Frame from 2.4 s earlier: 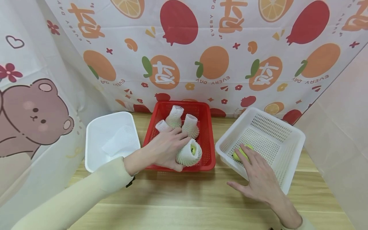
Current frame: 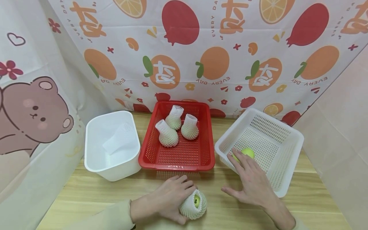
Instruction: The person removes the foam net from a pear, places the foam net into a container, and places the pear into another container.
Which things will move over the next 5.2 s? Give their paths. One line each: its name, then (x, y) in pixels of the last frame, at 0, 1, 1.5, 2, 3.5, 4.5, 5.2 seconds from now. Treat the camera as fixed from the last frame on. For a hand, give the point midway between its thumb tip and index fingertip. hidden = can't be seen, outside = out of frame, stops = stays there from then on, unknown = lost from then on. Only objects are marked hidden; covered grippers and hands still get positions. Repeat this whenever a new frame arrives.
green pear: (194, 204) (192, 204) (194, 199) (198, 194) (207, 187) (211, 185) (216, 180)
white foam net: (194, 204) (192, 205) (194, 199) (197, 194) (205, 188) (208, 186) (208, 182)
left hand: (181, 207) (180, 208) (183, 201) (185, 196) (194, 187) (190, 189) (188, 189)
right hand: (215, 173) (215, 174) (213, 177) (206, 186) (199, 188) (204, 189) (210, 184)

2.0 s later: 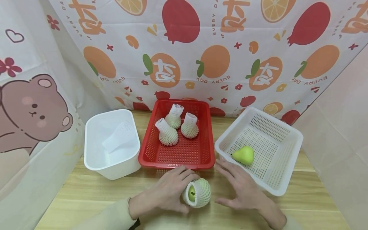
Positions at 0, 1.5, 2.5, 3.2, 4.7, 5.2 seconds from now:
green pear: (198, 193) (207, 186) (211, 184) (216, 179) (206, 183) (204, 183)
white foam net: (197, 193) (205, 187) (208, 185) (208, 181) (201, 183) (201, 184)
left hand: (185, 195) (194, 186) (191, 188) (189, 188) (198, 184) (194, 184)
right hand: (206, 185) (199, 187) (204, 188) (210, 183) (198, 189) (201, 189)

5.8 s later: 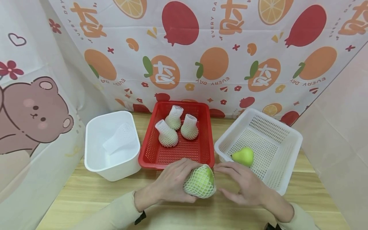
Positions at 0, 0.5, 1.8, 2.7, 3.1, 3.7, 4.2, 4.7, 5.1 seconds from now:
green pear: (201, 181) (203, 183) (210, 179) (223, 171) (231, 166) (244, 161) (250, 159) stops
white foam net: (198, 182) (200, 183) (203, 180) (186, 172) (174, 164) (147, 143) (126, 135) (120, 140) (119, 141)
left hand: (191, 182) (193, 182) (193, 180) (174, 173) (161, 166) (133, 146) (112, 138) (107, 142) (109, 148)
right hand: (206, 181) (202, 182) (206, 181) (218, 173) (226, 169) (241, 164) (247, 163) stops

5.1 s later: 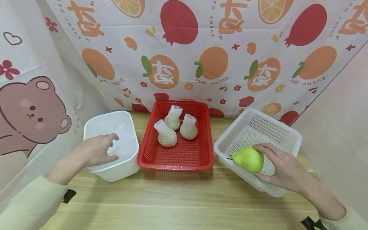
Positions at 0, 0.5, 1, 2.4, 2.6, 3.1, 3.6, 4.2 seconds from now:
green pear: (250, 160) (255, 155) (255, 150) (243, 141) (243, 141) (242, 140) (244, 143) (244, 143)
left hand: (107, 149) (119, 144) (143, 151) (160, 170) (160, 170) (159, 170) (159, 170) (157, 164)
right hand: (246, 162) (251, 157) (249, 152) (236, 142) (235, 141) (236, 140) (237, 140) (238, 136)

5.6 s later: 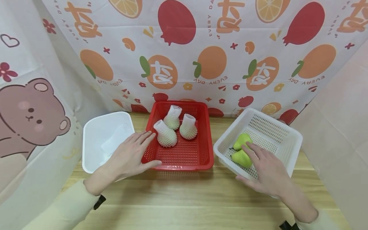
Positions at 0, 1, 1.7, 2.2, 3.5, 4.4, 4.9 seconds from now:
pear wrapped in white foam net: (166, 134) (166, 134) (166, 134) (166, 134) (172, 137) (177, 139) (177, 142)
left hand: (148, 148) (152, 130) (152, 127) (149, 129) (161, 138) (167, 142) (167, 144)
right hand: (231, 162) (226, 172) (226, 172) unknown

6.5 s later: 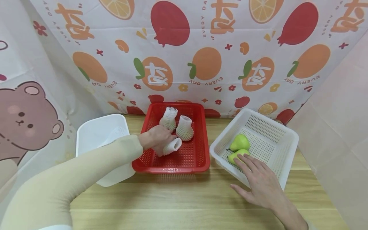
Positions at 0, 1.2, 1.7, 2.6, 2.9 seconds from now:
pear wrapped in white foam net: (171, 146) (177, 144) (180, 148) (182, 160) (185, 163)
left hand: (158, 148) (167, 145) (169, 150) (177, 163) (180, 167)
right hand: (223, 173) (215, 168) (209, 166) (195, 167) (193, 168)

